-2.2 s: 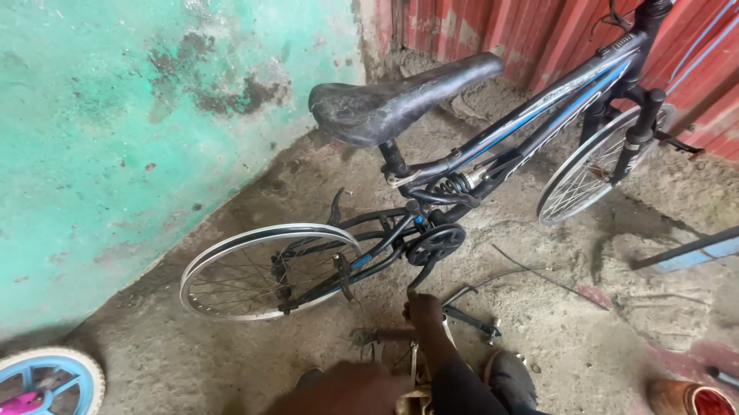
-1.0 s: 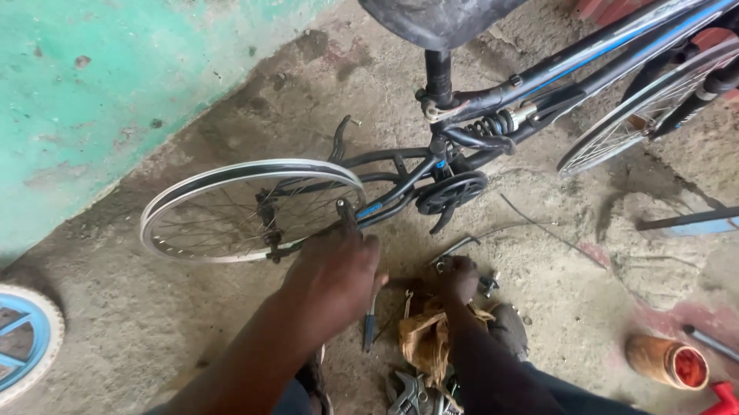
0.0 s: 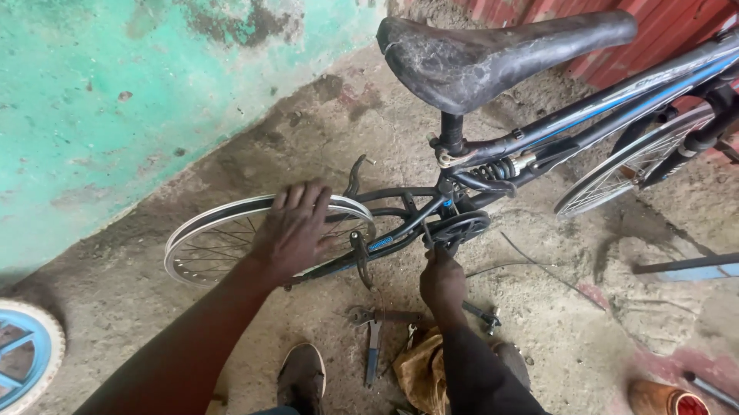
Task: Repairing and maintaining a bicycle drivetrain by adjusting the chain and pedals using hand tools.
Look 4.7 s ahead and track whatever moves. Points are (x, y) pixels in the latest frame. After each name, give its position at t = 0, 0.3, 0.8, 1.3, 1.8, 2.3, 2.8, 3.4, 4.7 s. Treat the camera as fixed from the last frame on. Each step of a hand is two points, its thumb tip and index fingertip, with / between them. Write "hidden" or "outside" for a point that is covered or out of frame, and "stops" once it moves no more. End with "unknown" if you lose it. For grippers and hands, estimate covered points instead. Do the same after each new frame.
black and blue bicycle: (487, 173) (484, 179) (486, 178) (486, 178) (486, 179) (489, 183) (484, 198) (469, 202) (536, 283)
long L-shaped hex key: (428, 236) (426, 241) (427, 241) (423, 246) (418, 249) hidden hidden (561, 98) hidden
left hand: (334, 241)/(323, 197) (323, 219)/(287, 209) (325, 221)/(296, 213) (326, 220)/(299, 212) (328, 221)/(300, 212) (334, 219)/(304, 212) (325, 245)/(319, 220) (330, 197)/(298, 175) (542, 57)/(532, 79)
right hand: (431, 257)/(426, 260) (429, 262)/(429, 265) (428, 260)/(434, 265) (423, 267)/(427, 275) (407, 261)/(400, 271) (604, 185)/(544, 185) (661, 119)/(591, 95) (627, 95)/(590, 104) (725, 159)/(672, 186)

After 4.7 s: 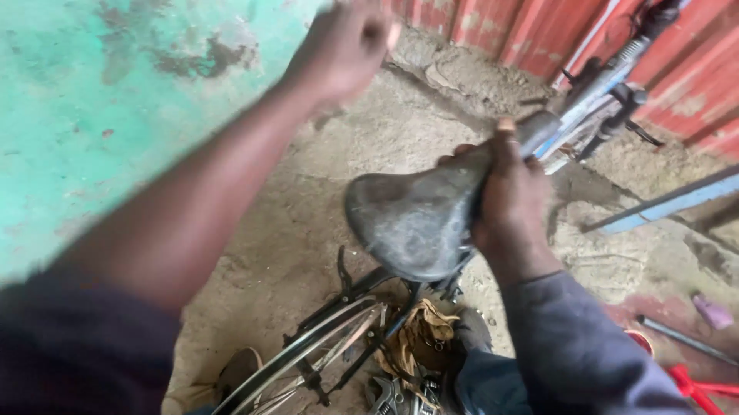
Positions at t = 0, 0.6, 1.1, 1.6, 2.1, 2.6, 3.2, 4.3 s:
black and blue bicycle: (468, 236) (547, 200) (526, 224) (444, 208) (410, 225) (366, 228) (379, 191) (449, 199)
long L-shaped hex key: hidden (564, 108) (579, 110) (484, 104) hidden hidden (361, 18) (590, 10)
right hand: (508, 117)/(494, 142) (519, 129)/(500, 154) (530, 139)/(506, 150) (456, 140)/(424, 154) (412, 119)/(396, 143) (394, 115)/(379, 123) (361, 67)/(360, 67) (547, 89)/(582, 73)

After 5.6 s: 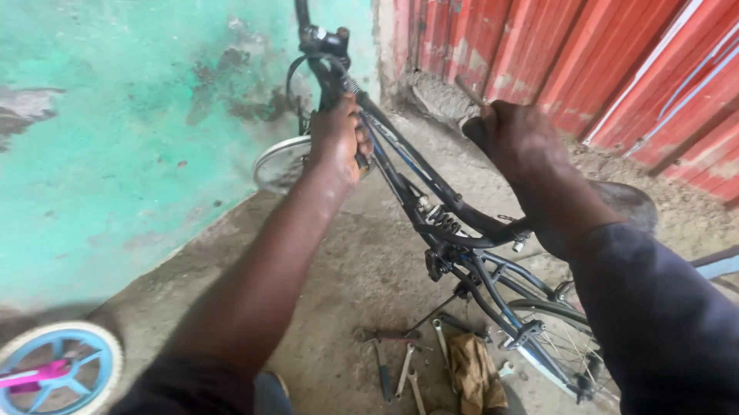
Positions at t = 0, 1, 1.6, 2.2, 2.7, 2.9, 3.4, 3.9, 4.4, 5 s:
black and blue bicycle: (445, 221) (405, 266) (407, 226) (388, 217) (398, 214) (392, 206) (387, 200) stops
long L-shaped hex key: (471, 95) (661, 254) (631, 90) (562, 97) (572, 100) (577, 92) (553, 218) (431, 233) stops
left hand: (349, 94)/(354, 109) (301, 144)/(320, 152) (236, 175)/(236, 184) (243, 187)/(256, 196) (285, 236)/(286, 235) (425, 273)/(398, 250) (375, 194)/(350, 186) (381, 194)/(358, 186) (378, 192)/(357, 183) (376, 194)/(354, 188)
right hand: (481, 115)/(487, 138) (665, 268)/(607, 223) (604, 106)/(581, 124) (545, 103)/(532, 122) (547, 108)/(534, 126) (548, 105)/(534, 122) (521, 223)/(519, 225) (435, 248)/(433, 254) (440, 241)/(443, 242) (447, 243)/(448, 245)

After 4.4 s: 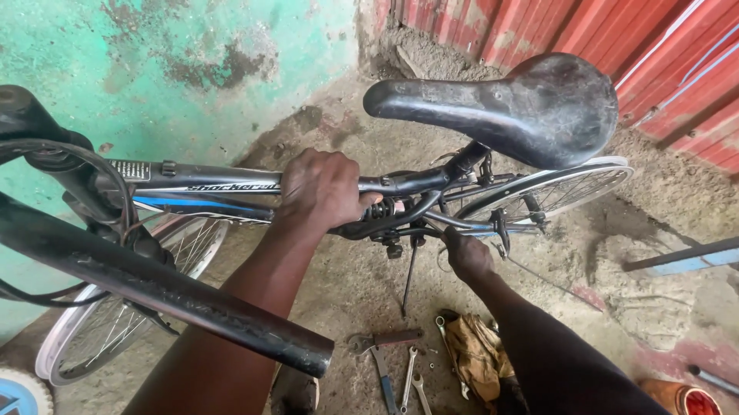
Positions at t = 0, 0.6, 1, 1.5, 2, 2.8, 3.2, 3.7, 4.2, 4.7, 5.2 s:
long L-shaped hex key: (435, 228) (436, 227) (433, 229) (431, 227) (431, 232) (433, 230) (440, 224) (459, 257) (459, 257) (427, 232) (428, 223)
left hand: (372, 196)/(343, 183) (368, 199)/(340, 190) (371, 197)/(341, 189) (370, 197)/(339, 191) (370, 195)/(337, 187) (373, 193)/(337, 184) (375, 191)/(343, 178) (387, 188)/(346, 175) (379, 184)/(357, 140) (371, 182)/(335, 179) (384, 183)/(343, 168)
right hand: (444, 240)/(447, 239) (451, 241)/(452, 242) (445, 245)/(446, 245) (438, 239)/(440, 241) (438, 238)/(442, 260) (437, 235)/(438, 249) (437, 233)/(456, 239) (418, 240)/(410, 234) (331, 311)/(334, 297) (432, 233)/(429, 254) (423, 229)/(440, 234)

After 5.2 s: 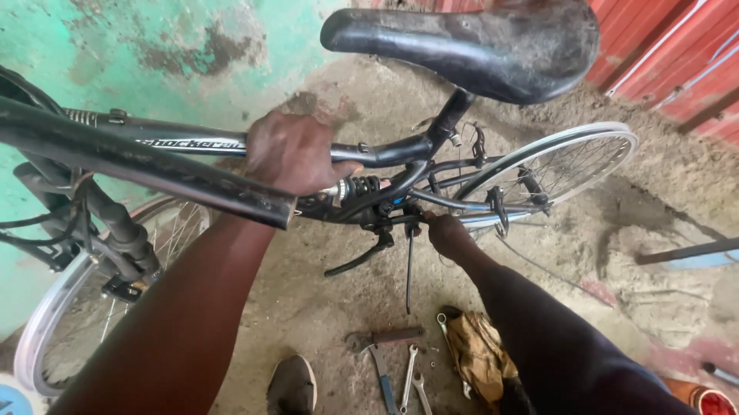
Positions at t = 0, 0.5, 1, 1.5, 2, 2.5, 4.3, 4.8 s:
black and blue bicycle: (360, 187) (370, 190) (375, 193) (356, 202) stops
long L-shaped hex key: (420, 214) (435, 223) (438, 221) (443, 246) stops
brown cloth tool bag: (477, 355) (477, 355) (477, 355) (477, 355) (477, 355) (477, 355) hidden (476, 312)
left hand: (363, 169)/(319, 155) (360, 174)/(321, 156) (365, 175)/(335, 150) (386, 319)/(385, 313) unknown
right hand: (420, 223)/(439, 228) (443, 235)/(440, 251) (445, 233)/(440, 257) (472, 311)/(483, 291) (466, 266)/(468, 262) (465, 306)/(461, 303) unknown

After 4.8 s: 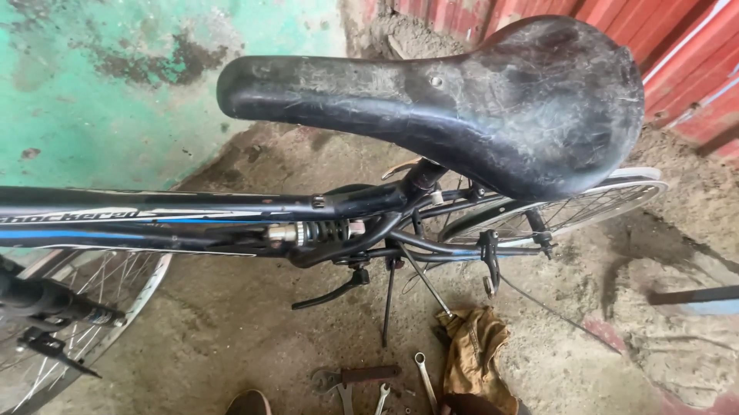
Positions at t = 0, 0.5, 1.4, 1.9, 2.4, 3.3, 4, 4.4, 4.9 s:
claw hammer with metal handle: hidden (407, 341) (435, 285) (444, 285) (445, 288) (473, 311) (466, 368) (489, 388) outside

